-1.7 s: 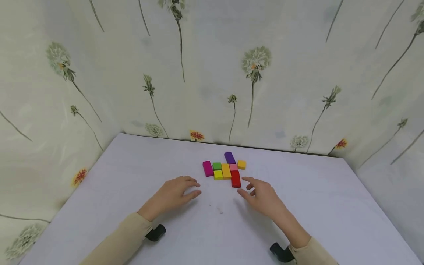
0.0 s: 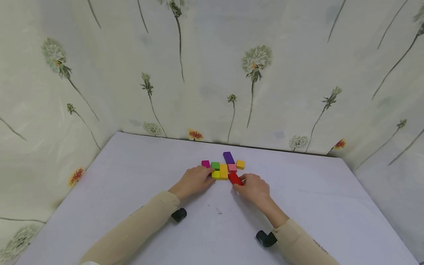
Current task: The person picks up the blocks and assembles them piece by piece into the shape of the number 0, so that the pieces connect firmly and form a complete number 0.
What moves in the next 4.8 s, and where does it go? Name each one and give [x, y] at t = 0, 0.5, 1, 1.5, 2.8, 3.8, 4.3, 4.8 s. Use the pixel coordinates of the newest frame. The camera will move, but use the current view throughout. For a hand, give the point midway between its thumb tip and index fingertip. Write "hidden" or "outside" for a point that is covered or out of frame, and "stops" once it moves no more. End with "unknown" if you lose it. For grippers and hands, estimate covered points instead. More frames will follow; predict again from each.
red rectangular block: [235, 180] [236, 182] [235, 182] [235, 182] [229, 191] [225, 205] [222, 213] [222, 225]
right hand: [245, 182] [245, 182] [244, 182] [246, 182] [240, 188] [235, 201] [232, 209] [232, 219]

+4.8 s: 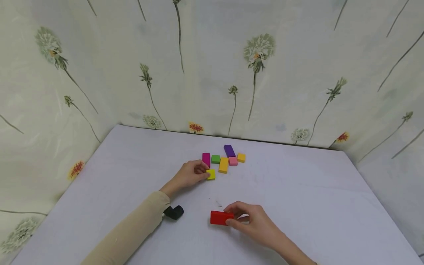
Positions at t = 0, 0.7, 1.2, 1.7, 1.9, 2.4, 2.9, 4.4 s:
red rectangular block: [223, 219] [219, 232] stops
lemon-yellow square block: [211, 174] [211, 174] [211, 175] [211, 174] [211, 174] [210, 175] [205, 175] [205, 197]
left hand: [217, 171] [217, 171] [217, 171] [217, 171] [217, 171] [217, 172] [213, 172] [212, 194]
right hand: [233, 213] [230, 226] [228, 233] stops

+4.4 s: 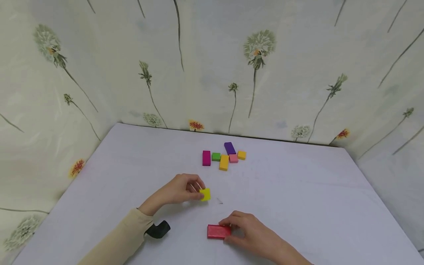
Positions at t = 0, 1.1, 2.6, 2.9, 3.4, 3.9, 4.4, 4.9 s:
lemon-yellow square block: [205, 194] [199, 211] [199, 214] [199, 216] [201, 220] stops
left hand: [212, 192] [209, 205] [207, 211] [207, 212] [208, 216] [208, 217] [210, 215] [218, 235]

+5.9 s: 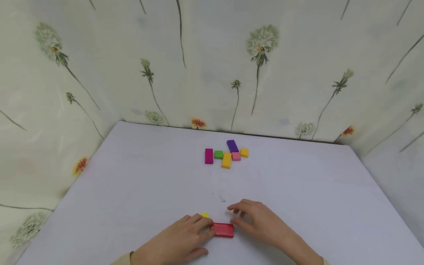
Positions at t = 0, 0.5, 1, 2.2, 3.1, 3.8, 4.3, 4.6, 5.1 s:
right hand: [237, 213] [247, 187] [256, 156] [250, 149] [250, 151] [251, 150] [248, 151] [247, 153] [248, 156]

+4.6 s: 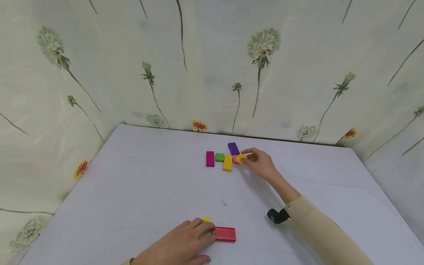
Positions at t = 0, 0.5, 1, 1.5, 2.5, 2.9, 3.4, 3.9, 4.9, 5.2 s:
orange-yellow square block: [241, 159] [241, 162] [242, 168] [241, 178] [241, 188] [239, 195] [239, 204] [241, 209] [241, 214] [241, 219]
right hand: [248, 156] [249, 159] [248, 164] [248, 174] [248, 183] [246, 191] [245, 199] [247, 204] [248, 208] [247, 213]

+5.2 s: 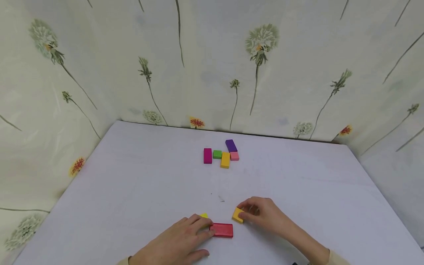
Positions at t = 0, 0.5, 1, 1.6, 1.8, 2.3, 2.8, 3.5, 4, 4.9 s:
left hand: [221, 241] [221, 241] [221, 241] [221, 240] [221, 240] [221, 241] [220, 229] [210, 191] [209, 177] [211, 160]
right hand: [245, 209] [245, 215] [244, 216] [244, 219] [239, 233] [238, 239] stops

